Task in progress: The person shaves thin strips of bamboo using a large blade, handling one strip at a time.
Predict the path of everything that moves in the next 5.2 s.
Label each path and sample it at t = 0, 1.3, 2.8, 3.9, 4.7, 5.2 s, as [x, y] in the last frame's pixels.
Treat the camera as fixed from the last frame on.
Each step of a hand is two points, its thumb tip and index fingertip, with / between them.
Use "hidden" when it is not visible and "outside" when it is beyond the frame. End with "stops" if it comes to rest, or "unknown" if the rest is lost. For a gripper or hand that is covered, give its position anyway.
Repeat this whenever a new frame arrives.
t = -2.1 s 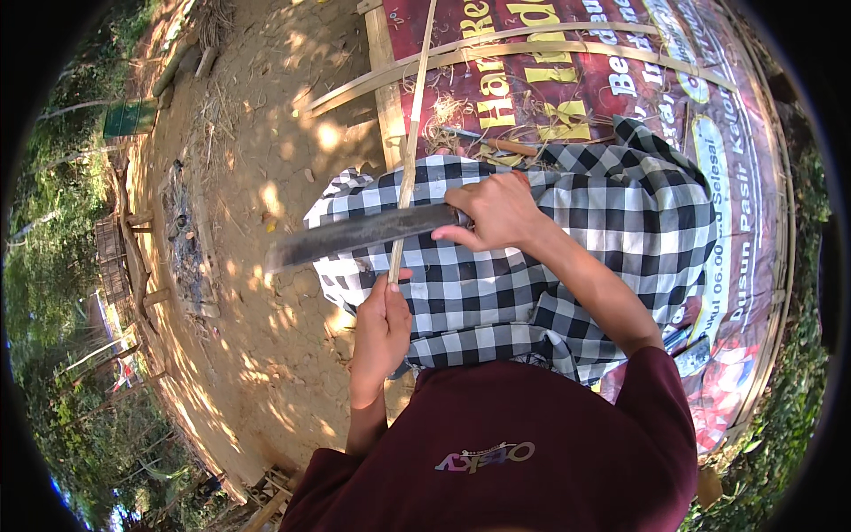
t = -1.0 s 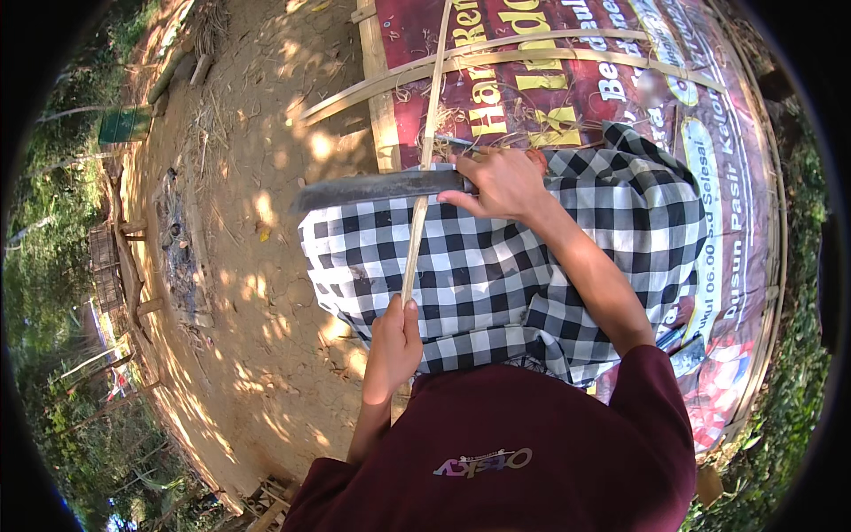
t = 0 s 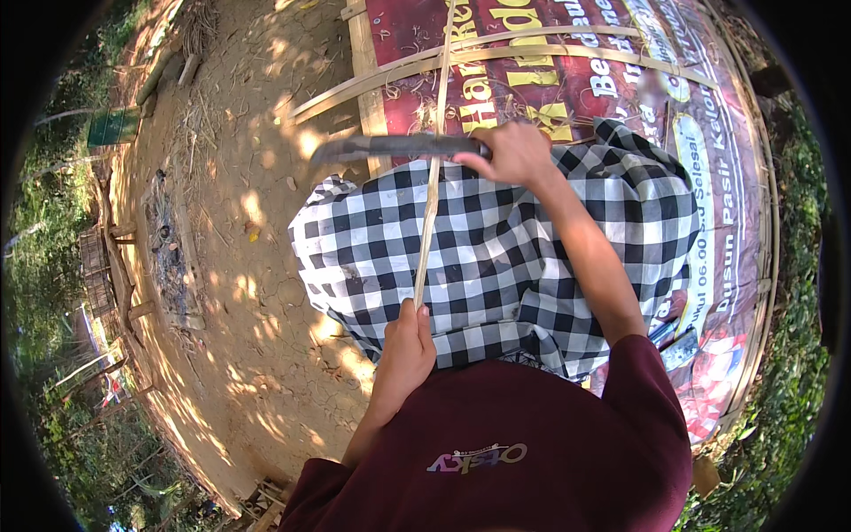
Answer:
large steel machete: [410, 145] [435, 104] [447, 75] [459, 69] [468, 63] [415, 169]
long thin bamboo strip: [435, 178] [444, 181] [443, 161] [442, 174] [447, 193] [442, 200]
left hand: [425, 305]/[420, 317] [426, 318]/[419, 327] [423, 314]/[419, 327] [424, 342]/[418, 353] [418, 384]/[415, 386] [409, 370]/[413, 383]
right hand: [454, 161]/[481, 147] [477, 134]/[505, 131] [484, 109]/[510, 107] [490, 95]/[522, 105] [491, 90]/[524, 102] [459, 181]/[489, 163]

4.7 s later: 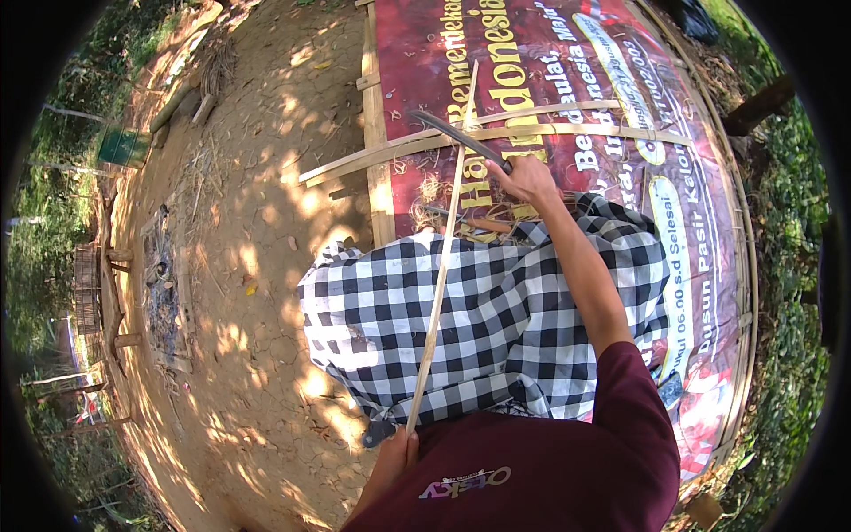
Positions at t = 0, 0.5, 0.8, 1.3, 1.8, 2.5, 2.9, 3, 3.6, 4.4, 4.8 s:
large steel machete: [465, 140] [416, 237] [407, 281] [404, 209] [460, 149] [391, 185] [392, 194] [404, 183] [342, 284] [356, 265] [343, 317]
long thin bamboo strip: [444, 259] [438, 265] [436, 242] [311, 254] [257, 226] [280, 272] [322, 289] [322, 294] [313, 287] [337, 304] [357, 309]
left hand: [415, 432]/[411, 435] [406, 420]/[409, 433] [400, 383]/[408, 400] [247, 388]/[241, 352] [202, 281]/[196, 261] [182, 419]/[203, 367] [236, 461]/[262, 410] [241, 459]/[264, 407] [221, 419]/[256, 394] [263, 446]/[298, 409] [297, 472]/[326, 428]
right hand: [484, 165]/[512, 175] [455, 248]/[481, 233] [445, 285]/[472, 265] [457, 238]/[472, 235] [487, 199]/[486, 233] [442, 242]/[448, 262] [428, 254]/[442, 267] [432, 244]/[445, 264] [399, 312]/[422, 299] [411, 295]/[428, 289] [409, 325]/[423, 299]

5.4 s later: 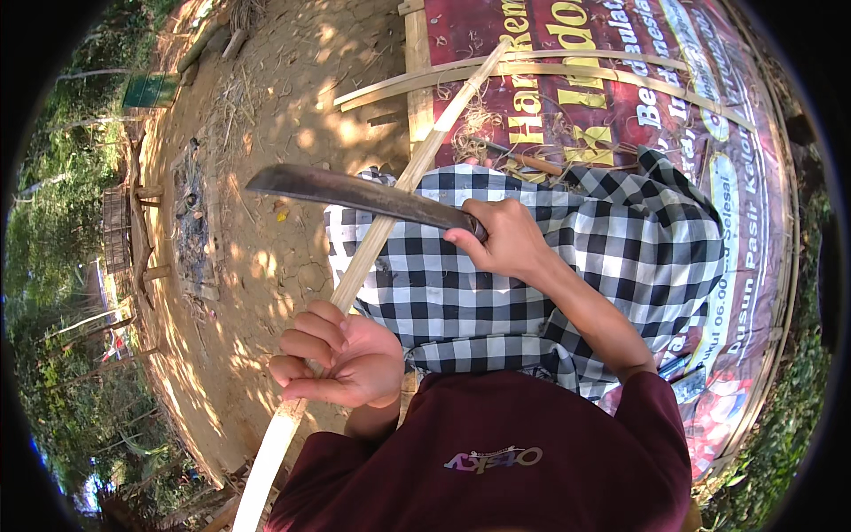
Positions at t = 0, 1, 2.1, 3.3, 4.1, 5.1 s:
large steel machete: [375, 199] [417, 153] [351, 317] [356, 274] [367, 219] [367, 251]
long thin bamboo strip: [367, 253] [379, 250] [372, 269] [375, 260] [368, 258] [374, 247]
left hand: [281, 398]/[317, 367] [296, 415]/[332, 378] [289, 421]/[327, 380] [287, 420]/[327, 382] stops
right hand: [440, 240]/[471, 231] [472, 201]/[494, 209] [429, 312]/[460, 277] [437, 281]/[466, 261] [442, 244]/[468, 236] [441, 236]/[465, 224]

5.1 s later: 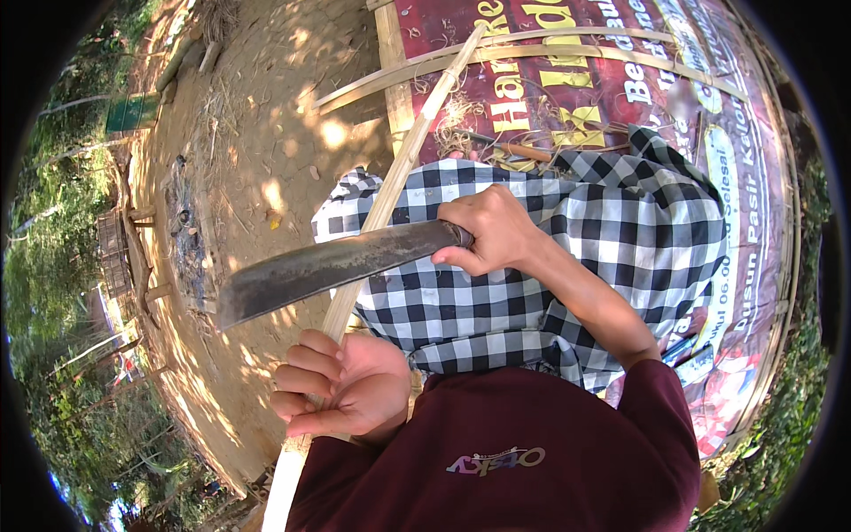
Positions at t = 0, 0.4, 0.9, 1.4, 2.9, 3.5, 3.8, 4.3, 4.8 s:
large steel machete: [356, 258] [353, 256] [373, 205] [389, 128] [395, 150] [435, 84] [378, 163] [408, 128] [379, 180]
long thin bamboo strip: [359, 259] [363, 257] [360, 245] [355, 242] [357, 242] [367, 245] [358, 241] [363, 242] [369, 248]
left hand: [286, 436]/[321, 400] [287, 435]/[321, 399] [276, 435]/[312, 398] [272, 424]/[308, 388] [275, 421]/[308, 391] [279, 425]/[313, 394] [269, 420]/[306, 391] [268, 424]/[310, 397] [282, 455]/[319, 401]
right hand: [431, 237]/[456, 221] [428, 224]/[451, 200] [438, 216]/[455, 196] [440, 177]/[462, 180] [453, 164]/[468, 163] [471, 131]/[487, 153] [441, 184]/[464, 177] [462, 169]/[485, 172] [450, 215]/[479, 200]

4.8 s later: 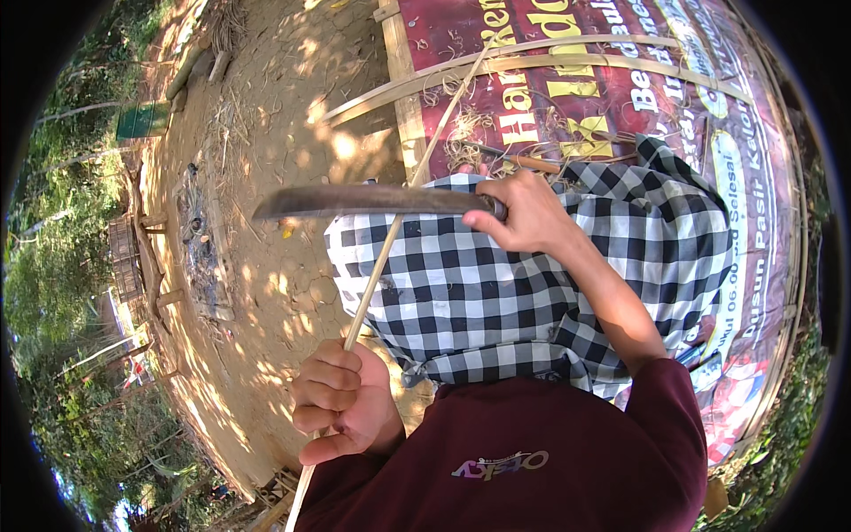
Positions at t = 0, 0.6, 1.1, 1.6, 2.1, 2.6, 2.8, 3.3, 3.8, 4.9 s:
large steel machete: [388, 199] [388, 177] [394, 166] [394, 153] [391, 183] [393, 173] [404, 159] [411, 143] [438, 107] [399, 184]
left hand: [297, 464]/[332, 414] [300, 457]/[336, 411] [291, 445]/[332, 406] [288, 443]/[330, 412] [292, 452]/[331, 408] [281, 444]/[327, 412] [277, 436]/[324, 409] [275, 419]/[323, 404] [279, 416]/[326, 402] [270, 410]/[323, 403]
right hand: [458, 233]/[486, 217] [453, 211]/[482, 204] [450, 207]/[484, 202] [450, 203]/[482, 195] [453, 211]/[488, 204] [458, 205]/[486, 197] [461, 188]/[486, 185] [456, 183]/[483, 182] [464, 146]/[490, 155] [461, 173]/[479, 166]

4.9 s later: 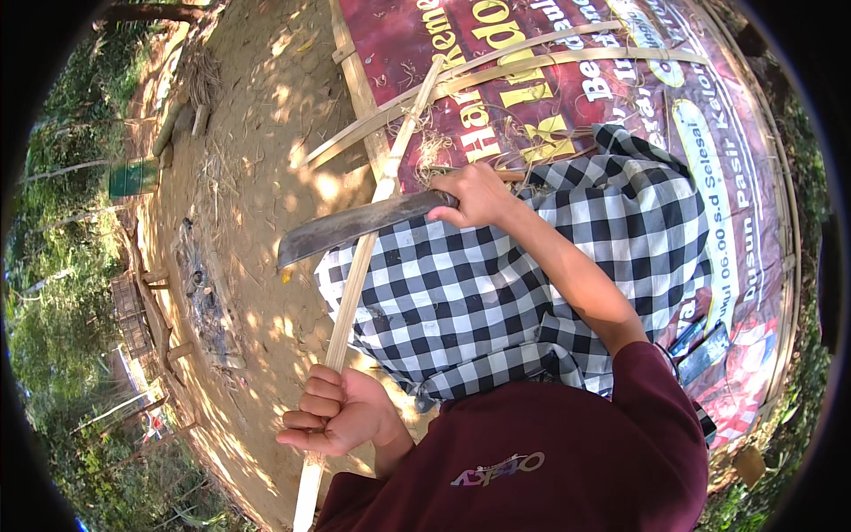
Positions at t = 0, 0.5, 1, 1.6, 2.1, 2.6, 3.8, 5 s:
large steel machete: [372, 217] [359, 171] [376, 161] [401, 125] [394, 154] [397, 147] [413, 122] [388, 153]
left hand: [272, 433]/[320, 424] [263, 439]/[311, 427] [276, 430]/[320, 420] [279, 431]/[324, 422] [285, 432]/[326, 420] [307, 461]/[331, 420] [292, 437]/[328, 417] [294, 437]/[335, 423]
right hand: [427, 197]/[446, 187] [414, 195]/[433, 191] [426, 180]/[450, 184] [438, 162]/[455, 175] [440, 164]/[460, 167] [437, 177]/[455, 180] [439, 169]/[456, 175] [434, 178]/[456, 176]

